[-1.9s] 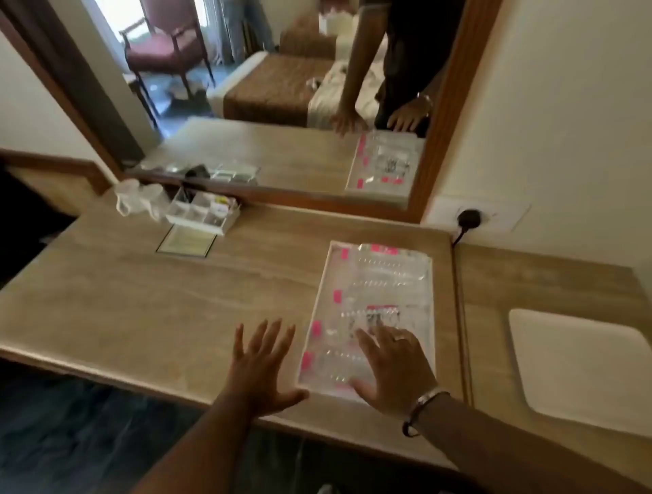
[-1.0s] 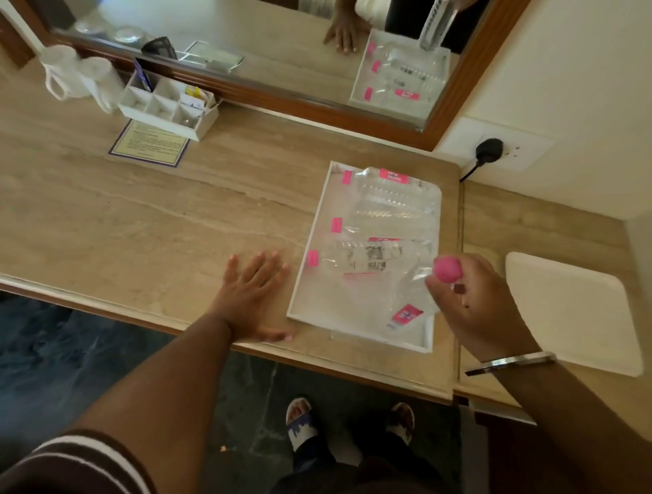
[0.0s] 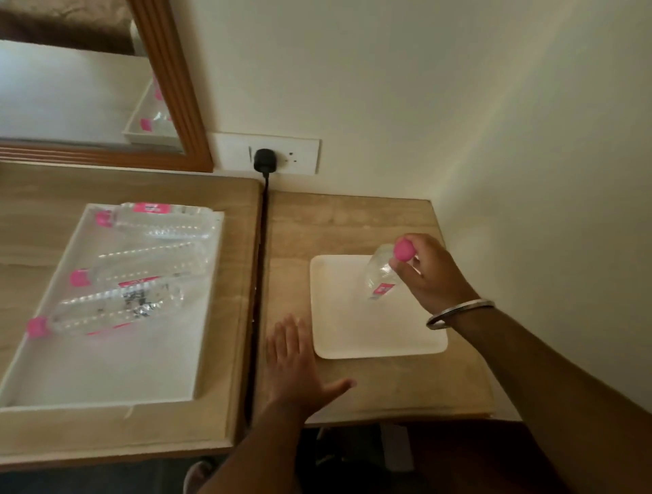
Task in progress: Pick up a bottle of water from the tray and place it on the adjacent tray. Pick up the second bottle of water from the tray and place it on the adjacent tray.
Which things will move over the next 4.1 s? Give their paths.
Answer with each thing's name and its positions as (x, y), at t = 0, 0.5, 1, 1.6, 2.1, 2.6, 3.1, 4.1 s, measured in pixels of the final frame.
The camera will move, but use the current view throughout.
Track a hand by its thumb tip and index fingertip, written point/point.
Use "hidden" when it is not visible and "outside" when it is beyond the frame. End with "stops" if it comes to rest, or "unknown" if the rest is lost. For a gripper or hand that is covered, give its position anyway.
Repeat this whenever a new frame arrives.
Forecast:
clear water bottle with pink cap: (112, 308) (112, 308) (112, 308) (112, 308) (136, 301) (66, 293) (144, 318) (438, 287)
left hand: (356, 382)/(297, 318) (355, 379)/(303, 324) (338, 395)/(292, 323) (37, 449)/outside outside/(3, 332) outside/(2, 332) outside (351, 378)/(301, 317)
right hand: (393, 258)/(396, 246) (383, 255)/(386, 240) (387, 302)/(419, 278) (97, 353)/(105, 306) (53, 350)/(65, 325) outside/(60, 253) (91, 295)/(139, 272) (446, 274)/(465, 246)

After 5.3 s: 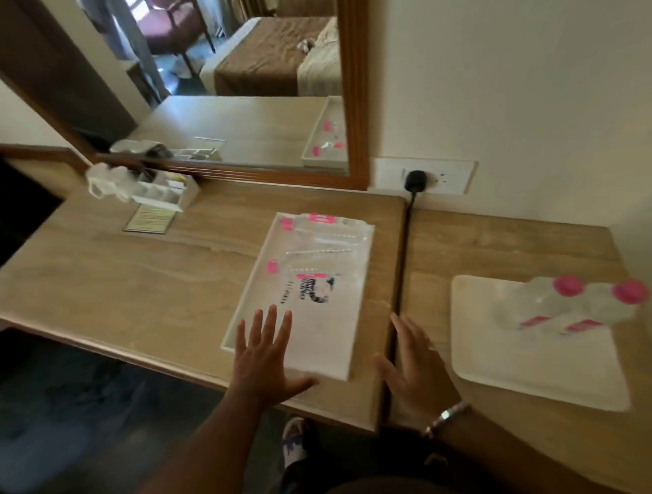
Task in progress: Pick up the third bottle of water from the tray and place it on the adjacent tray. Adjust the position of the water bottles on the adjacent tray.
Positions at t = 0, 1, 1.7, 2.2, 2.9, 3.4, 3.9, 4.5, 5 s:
clear water bottle with pink cap: (535, 304) (535, 304) (535, 304) (535, 304) (535, 304) (535, 304) (535, 304) (506, 292) (501, 296)
clear water bottle with pink cap: (314, 263) (313, 255) (333, 275) (526, 374) (567, 352) (561, 350) (572, 355) stops
left hand: (319, 381)/(288, 315) (221, 353)/(225, 293) (219, 352)/(224, 300) (359, 377)/(346, 298) (497, 411)/(438, 341) (493, 414)/(441, 337) (579, 294)/(556, 255) (542, 281)/(531, 260) (537, 287)/(528, 261)
right hand: (374, 353)/(395, 316) (272, 266)/(280, 254) (330, 255)/(347, 245) (542, 356)/(557, 340) (592, 346)/(602, 327) (580, 343)/(605, 321) (632, 305)/(637, 280) (617, 291)/(623, 278) (616, 285)/(626, 277)

